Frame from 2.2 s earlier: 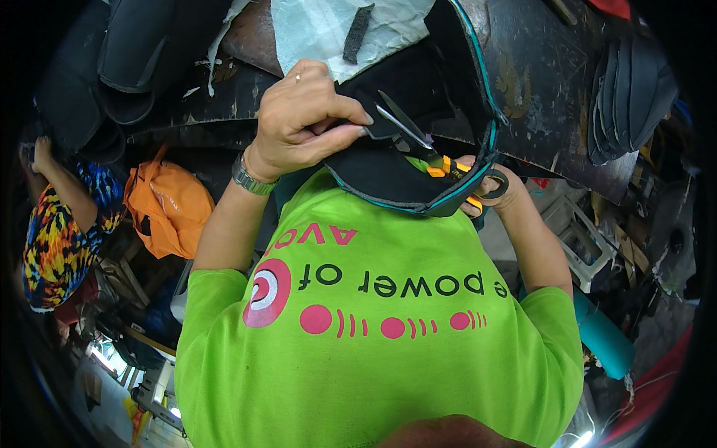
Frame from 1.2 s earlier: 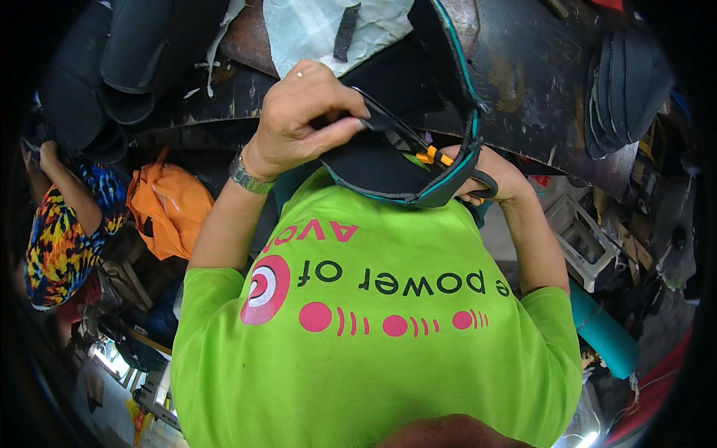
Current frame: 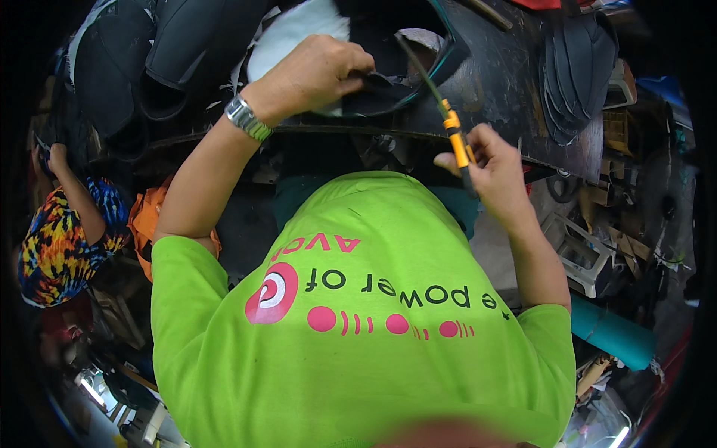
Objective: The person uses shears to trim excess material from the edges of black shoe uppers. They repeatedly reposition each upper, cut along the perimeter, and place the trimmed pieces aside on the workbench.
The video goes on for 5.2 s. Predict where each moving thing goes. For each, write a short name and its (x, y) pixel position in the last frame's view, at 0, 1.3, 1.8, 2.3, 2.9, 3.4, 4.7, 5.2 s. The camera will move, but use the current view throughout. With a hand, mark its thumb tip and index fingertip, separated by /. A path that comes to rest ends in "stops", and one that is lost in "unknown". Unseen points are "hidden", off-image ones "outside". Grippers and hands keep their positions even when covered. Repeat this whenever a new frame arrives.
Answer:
orange-handled shears: (447, 111) (477, 82) (468, 79) (472, 70) (477, 76) (493, 110) (454, 109) (488, 99)
black shoe upper with white lining: (364, 56) (362, 111) (356, 110) (362, 114) (354, 109) (344, 96) (345, 83) (319, 68)
left hand: (355, 80)/(366, 68) (387, 75)/(375, 81) (387, 66)/(373, 83) (394, 67)/(386, 80) (364, 53)/(379, 60) (398, 148)/(392, 110) (401, 148)/(411, 82) (356, 120)/(371, 90)
right hand: (436, 160)/(470, 155) (537, 107)/(530, 79) (531, 86)/(517, 64) (526, 65)/(506, 46) (519, 102)/(530, 75) (471, 141)/(476, 133) (436, 153)/(464, 149) (463, 134)/(469, 131)

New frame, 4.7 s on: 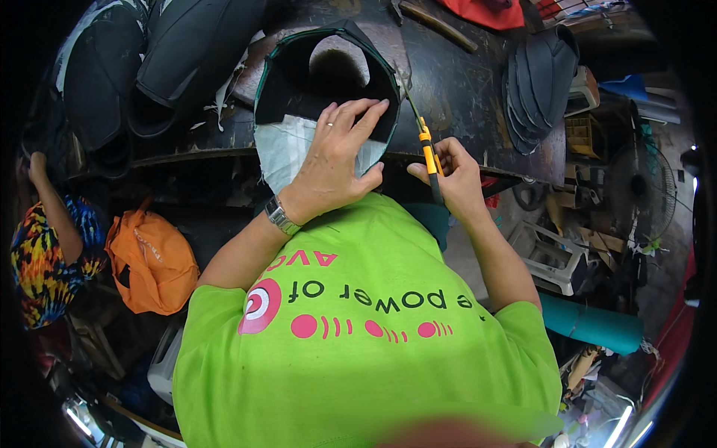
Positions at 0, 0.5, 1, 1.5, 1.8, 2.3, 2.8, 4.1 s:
orange-handled shears: (423, 128) (455, 117) (466, 112) (420, 138) (420, 142) (413, 180) (427, 205) (426, 205)
black shoe upper with white lining: (325, 106) (303, 92) (337, 105) (343, 109) (338, 100) (360, 133) (364, 138) (369, 138)
left hand: (376, 166)/(386, 104) (336, 140)/(350, 112) (281, 73)/(290, 61) (345, 79)/(352, 48) (394, 100)/(397, 79) (401, 128)/(404, 95) (384, 161)/(395, 133) (385, 150)/(397, 132)
right hand: (408, 169)/(434, 165) (433, 151)/(438, 147) (443, 143)/(443, 141) (411, 167)/(413, 170) (417, 164)/(416, 172) (414, 194)/(394, 192) (412, 215)/(405, 196) (407, 209)/(406, 206)

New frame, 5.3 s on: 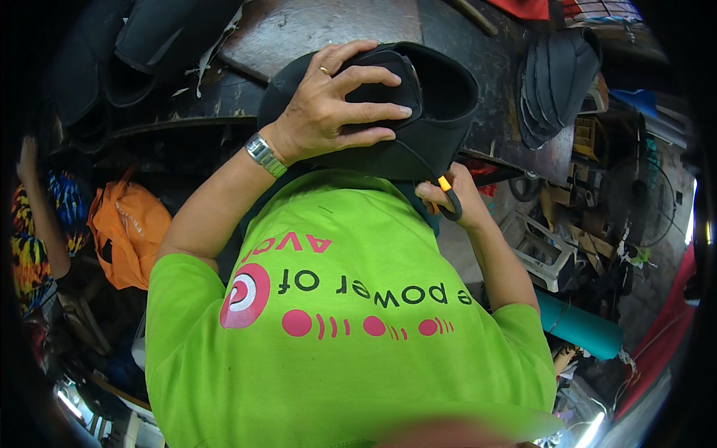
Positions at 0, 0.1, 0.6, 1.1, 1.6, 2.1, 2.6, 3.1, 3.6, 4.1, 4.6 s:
orange-handled shears: (440, 186) (440, 182) (449, 180) (451, 177) (436, 182) (426, 186) (419, 168) (417, 167) (439, 165) (503, 115) (493, 104)
black shoe upper with white lining: (370, 112) (370, 112) (374, 114) (373, 114) (373, 107) (371, 104) (371, 94) (371, 94) (372, 95) (369, 93) (377, 95)
left hand: (382, 135)/(404, 115) (381, 137)/(403, 117) (384, 138)/(404, 118) (384, 141)/(403, 116) (385, 134)/(404, 110) (389, 126)/(409, 103) (397, 114)/(414, 96) unknown
right hand: (410, 190)/(414, 175) (407, 186)/(411, 168) (412, 188)/(416, 171) (413, 179)/(414, 159) (418, 192)/(413, 179) (411, 205)/(406, 190) (400, 201)/(402, 188) (393, 196)/(402, 190) (434, 202)/(457, 196) (500, 151)/(525, 146) (454, 93)/(468, 75)

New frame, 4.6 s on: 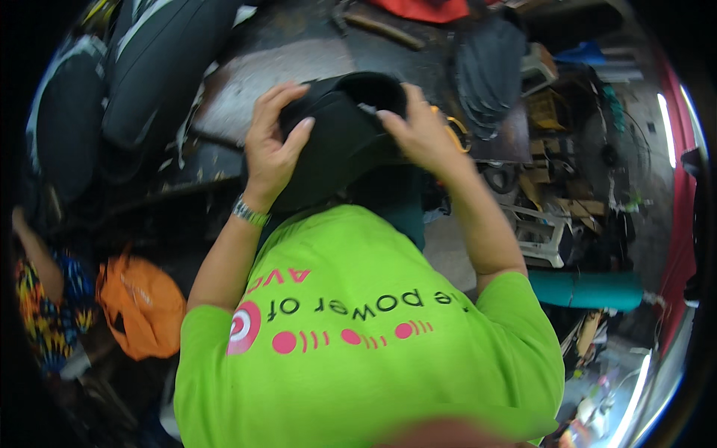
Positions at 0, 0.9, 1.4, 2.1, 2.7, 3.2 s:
black shoe upper with white lining: (334, 134) (500, 48) (480, 49) (487, 58) stops
left hand: (308, 123)/(303, 90) (314, 137)/(315, 120) (312, 139)/(315, 121) (316, 134)/(318, 119) (353, 234)/(368, 217) (283, 220)/(280, 202)
right hand: (394, 113)/(404, 93) (533, 9)/outside (504, 15)/(511, 8) (508, 21)/(522, 17) (489, 49)/(513, 39) (474, 72)/(499, 56)

